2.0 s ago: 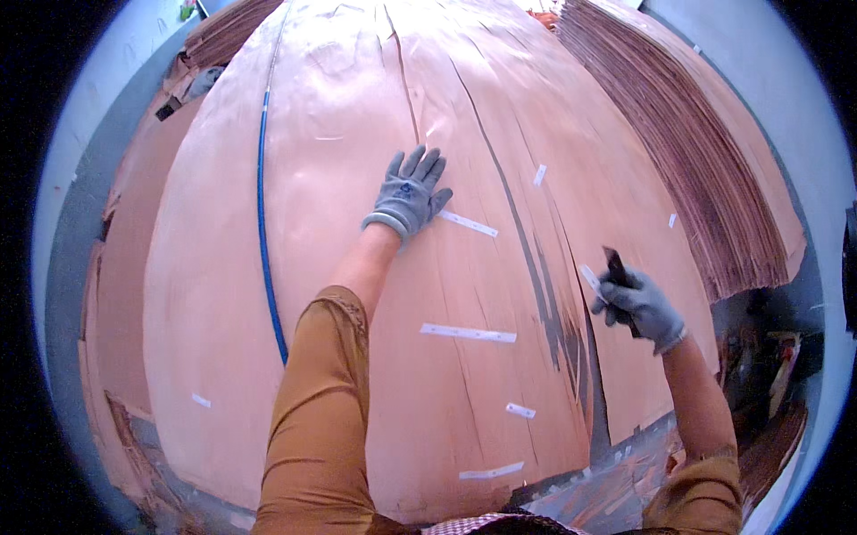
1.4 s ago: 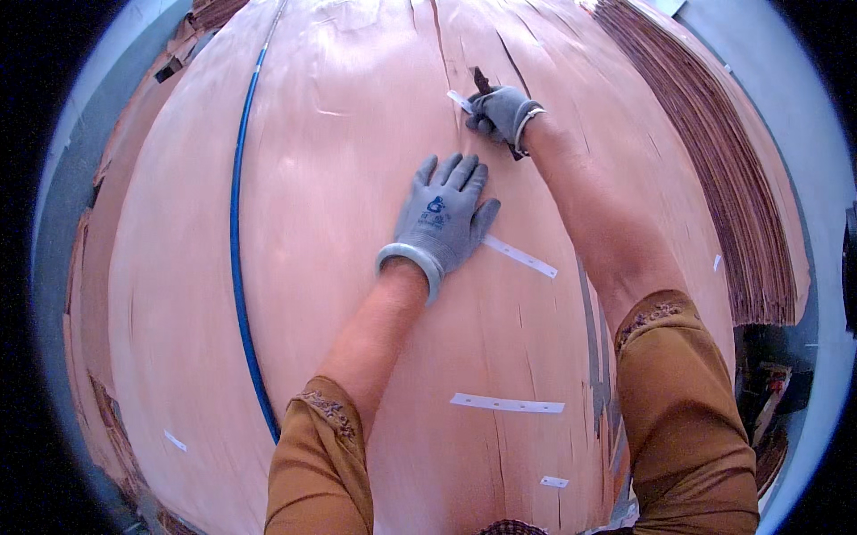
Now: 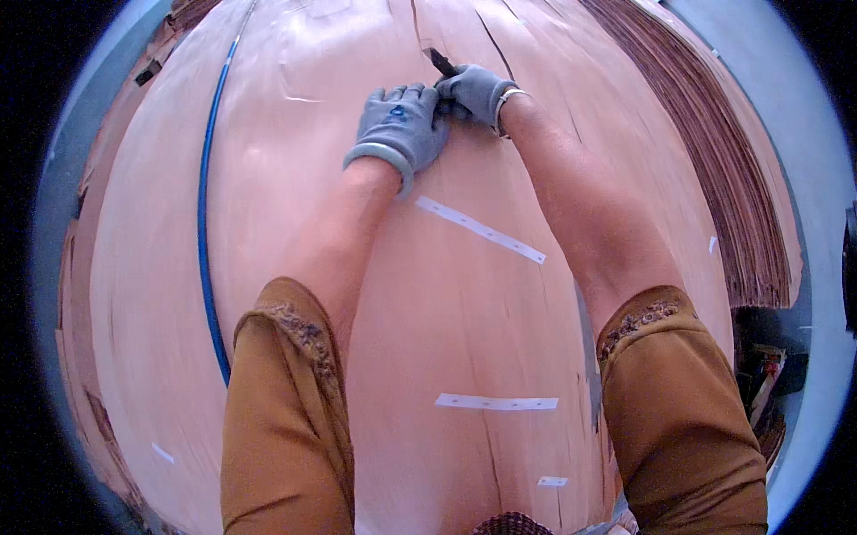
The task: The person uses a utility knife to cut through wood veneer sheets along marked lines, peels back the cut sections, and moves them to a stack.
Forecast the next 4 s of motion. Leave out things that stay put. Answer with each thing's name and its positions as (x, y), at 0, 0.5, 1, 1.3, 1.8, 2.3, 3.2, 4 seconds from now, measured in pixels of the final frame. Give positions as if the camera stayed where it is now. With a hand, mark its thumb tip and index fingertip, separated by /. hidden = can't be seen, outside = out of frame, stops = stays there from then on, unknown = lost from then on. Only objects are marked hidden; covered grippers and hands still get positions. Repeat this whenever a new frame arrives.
black utility knife: (453, 74) (449, 78) (451, 72) (444, 80) (667, 417) (638, 450) outside outside
short white tape piece: (421, 92) (422, 93) (424, 93) (431, 99) (446, 113) (487, 136) hidden hidden
translucent plastic bag: hidden hidden hidden hidden hidden hidden outside (456, 530)
left hand: (438, 121)/(429, 97) (409, 136)/(398, 109) (438, 130)/(431, 106) (438, 135)/(428, 97) (429, 135)/(425, 105) (485, 457)/(487, 417) outside (437, 530)/(432, 519)
right hand: (430, 93)/(433, 100) (433, 94)/(435, 103) (434, 94)/(433, 98) (445, 105)/(453, 100) (655, 418)/(651, 402) (629, 452)/(633, 445) outside outside

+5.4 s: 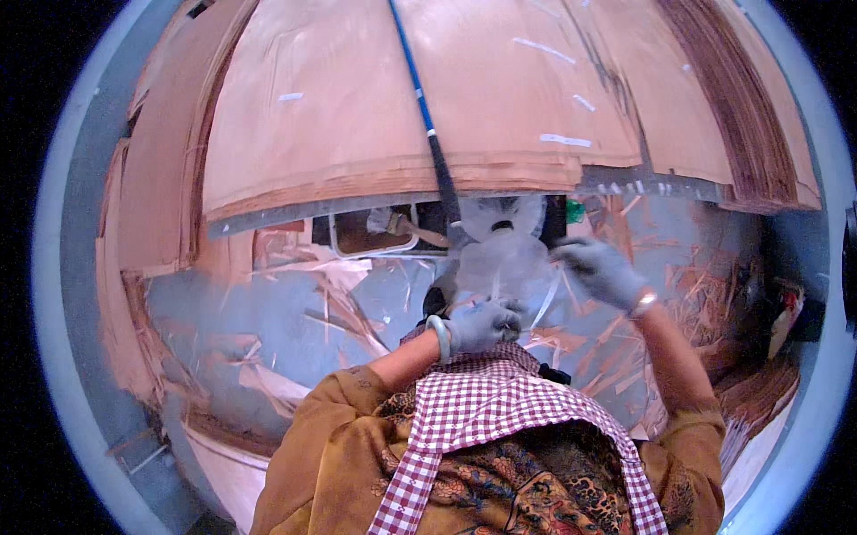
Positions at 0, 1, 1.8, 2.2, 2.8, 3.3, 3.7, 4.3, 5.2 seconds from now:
black utility knife: (569, 251) (437, 237) (568, 308) (712, 313) (767, 233) (759, 150) (739, 106) outside outside
long white tape strip: (546, 300) hidden hidden (700, 307) (747, 194) (754, 144) (737, 106) outside outside
left hand: (512, 333)/(510, 327) (338, 238)/(336, 231) (511, 344)/(513, 332) (693, 303)/(689, 298) (734, 163)/(732, 162) (764, 163)/(760, 160) (740, 106)/(736, 106) (665, 18)/(657, 13) outside
right hand: (579, 264)/(563, 250) (425, 258)/(422, 249) (561, 328)/(547, 315) (707, 320)/(702, 312) (763, 235)/(757, 233) (763, 160)/(756, 154) (743, 112)/(737, 108) outside outside

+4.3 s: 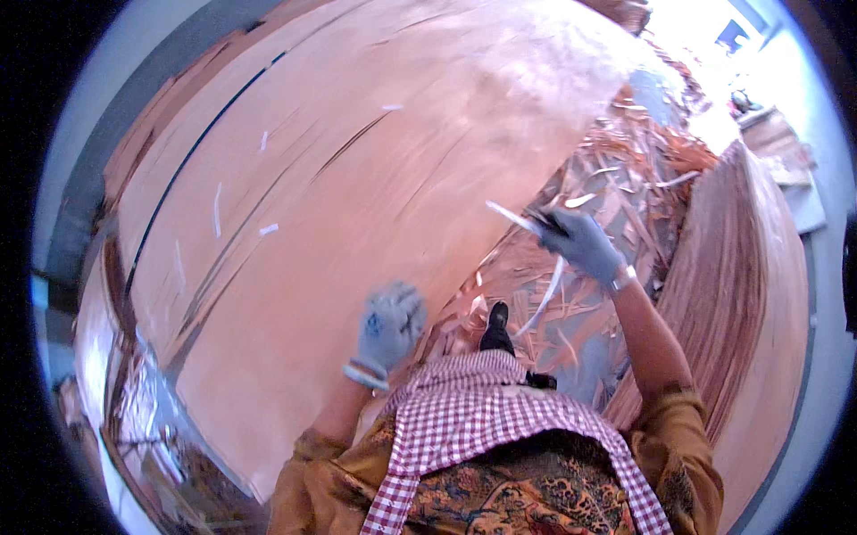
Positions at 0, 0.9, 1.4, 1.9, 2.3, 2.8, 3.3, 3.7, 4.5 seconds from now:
black utility knife: (550, 225) (450, 100) (357, 149) (363, 148) (348, 148) (300, 129) (302, 139) (312, 130) (292, 163)
long white tape strip: (553, 282) (487, 143) (428, 178) (412, 172) (398, 169) (376, 161) (370, 163) (370, 158) (372, 186)
left hand: (421, 313)/(416, 297) (447, 211)/(429, 185) (369, 205)/(349, 186) (357, 175)/(342, 158) (355, 178)/(341, 159) (285, 186)/(264, 177) (298, 164)/(288, 153) (302, 166)/(288, 153) (296, 192)/(281, 182)
right hand: (540, 235)/(540, 235) (447, 114)/(448, 123) (359, 158)/(358, 161) (366, 158)/(372, 157) (351, 157)/(356, 161) (300, 140)/(301, 143) (302, 153)/(306, 154) (314, 142)/(318, 145) (296, 177)/(297, 176)

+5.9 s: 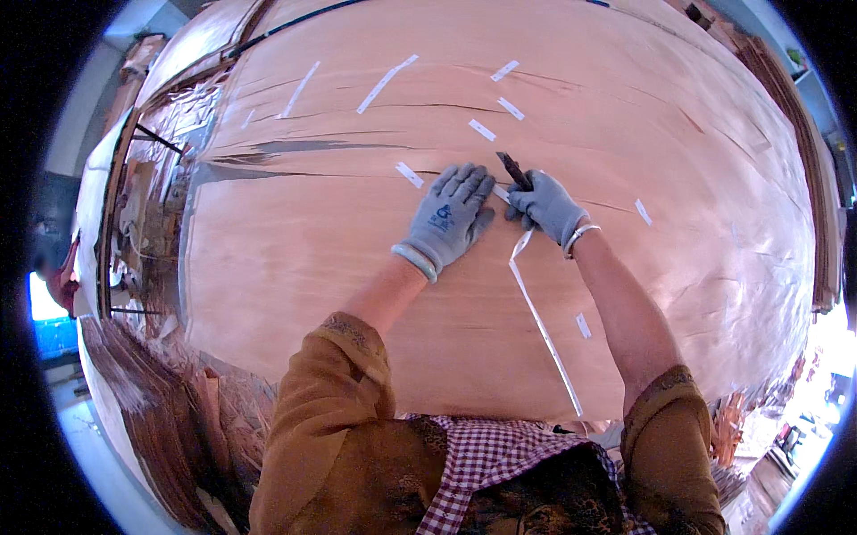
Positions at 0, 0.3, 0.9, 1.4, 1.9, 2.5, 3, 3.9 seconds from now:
black utility knife: (518, 178) (522, 197) (590, 221) (645, 177) (591, 146) (749, 310) (819, 368) (658, 119)
long white tape strip: (526, 294) (530, 297) (560, 288) (624, 266) (589, 264) (696, 358) (696, 295) (680, 196)
left hand: (488, 213)/(489, 179) (491, 220)/(496, 184) (392, 238)/(374, 198) (441, 210)/(439, 169) (558, 168)/(565, 142) (593, 219)/(606, 191) (625, 283)/(635, 249) (601, 122)/(596, 97)
right hand: (510, 197)/(514, 196) (510, 217)/(516, 218) (582, 237)/(577, 231) (631, 181)/(626, 183) (575, 160)/(579, 168) (747, 310)/(737, 297) (816, 365)/(820, 350) (653, 125)/(650, 128)

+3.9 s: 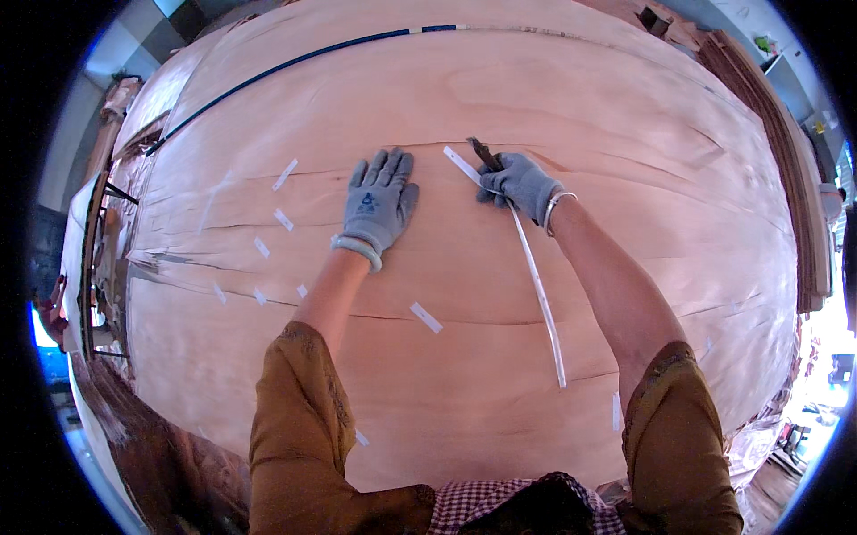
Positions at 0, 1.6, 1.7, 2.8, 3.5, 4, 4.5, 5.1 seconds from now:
black utility knife: (490, 162) (555, 143) (554, 143) (642, 180) (661, 178) (663, 164) (678, 181) (689, 183)
long white tape strip: (530, 261) (559, 253) (557, 253) (617, 245) (625, 234) (637, 228) (638, 226) (649, 220)
left hand: (410, 189)/(404, 158) (518, 161)/(521, 140) (520, 160)/(523, 140) (530, 176)/(534, 152) (635, 179)/(638, 162) (633, 174)/(637, 155) (646, 180)/(653, 165) (651, 184)/(652, 168)
right hand: (479, 174)/(481, 177) (543, 159)/(540, 162) (542, 159)/(540, 162) (633, 185)/(627, 190) (647, 182)/(646, 192) (654, 175)/(652, 180) (667, 187)/(662, 188) (679, 180)/(674, 184)

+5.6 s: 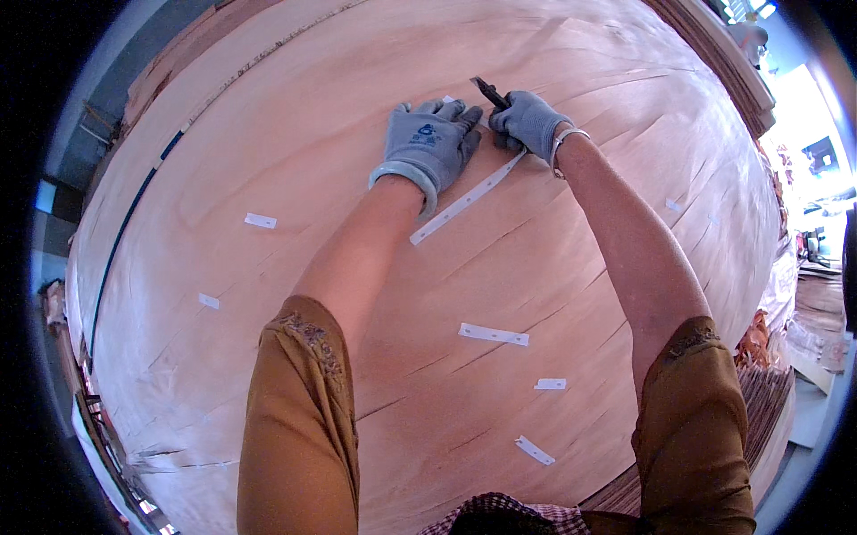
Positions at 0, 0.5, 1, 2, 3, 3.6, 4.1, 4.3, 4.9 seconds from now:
black utility knife: (499, 103) (526, 120) (513, 125) (558, 116) (585, 154) (540, 172) (560, 193) (560, 206) (681, 219)
long white tape strip: (475, 193) (513, 184) (514, 189) (526, 152) (541, 191) (561, 238) (548, 210) (542, 216) (666, 221)
left hand: (472, 136)/(472, 113) (477, 152)/(470, 116) (487, 159)/(491, 129) (438, 169)/(448, 141) (488, 168)/(487, 135) (492, 223)/(493, 178) (526, 235)/(533, 193) (521, 243)/(529, 206) (519, 242)/(531, 206)
right hand: (489, 122)/(495, 123) (515, 144)/(519, 147) (512, 149)/(521, 153) (541, 122)/(540, 139) (563, 168)/(559, 178) (529, 196)/(526, 197) (551, 218)/(557, 218) (552, 224)/(560, 225) (675, 252)/(670, 233)

